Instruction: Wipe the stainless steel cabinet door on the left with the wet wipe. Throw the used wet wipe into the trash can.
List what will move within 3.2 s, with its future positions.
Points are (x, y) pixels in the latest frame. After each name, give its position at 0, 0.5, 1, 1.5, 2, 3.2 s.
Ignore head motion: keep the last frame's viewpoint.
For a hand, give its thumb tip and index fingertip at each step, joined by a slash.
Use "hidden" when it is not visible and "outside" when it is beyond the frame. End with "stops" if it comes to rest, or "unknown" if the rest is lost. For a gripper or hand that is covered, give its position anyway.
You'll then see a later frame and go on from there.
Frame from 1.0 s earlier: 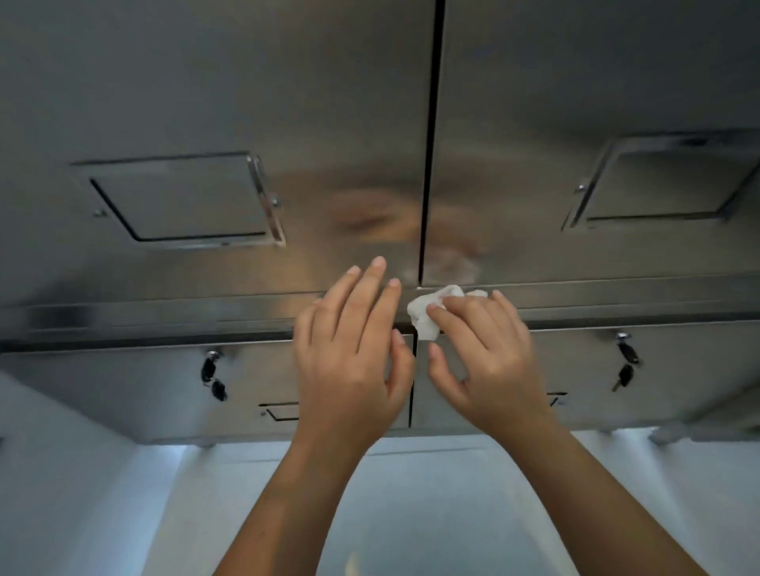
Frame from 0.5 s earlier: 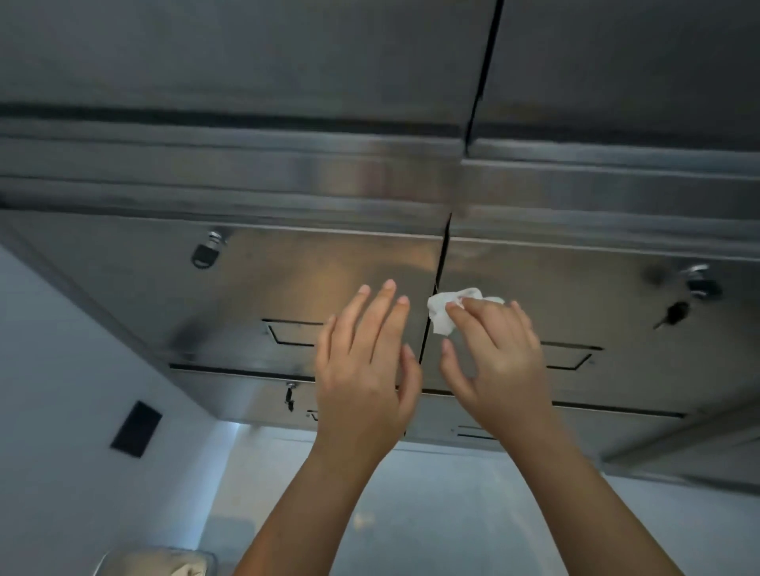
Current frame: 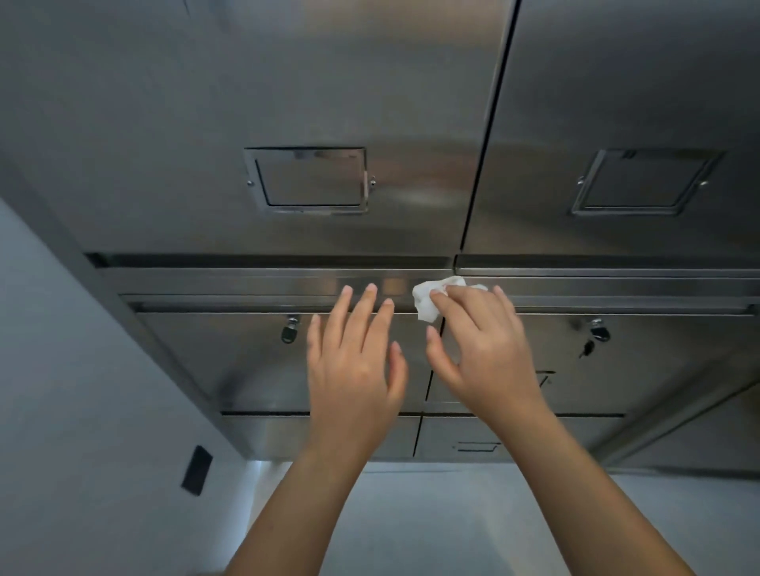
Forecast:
crumpled white wet wipe: (436, 296) (409, 334) (359, 410) (135, 529) outside outside
left hand: (389, 340)/(384, 305) (361, 392)/(351, 345) (311, 510)/(279, 459) outside outside outside
right hand: (436, 319)/(439, 296) (413, 375)/(411, 334) (375, 453)/(360, 404) outside/(149, 518) outside outside

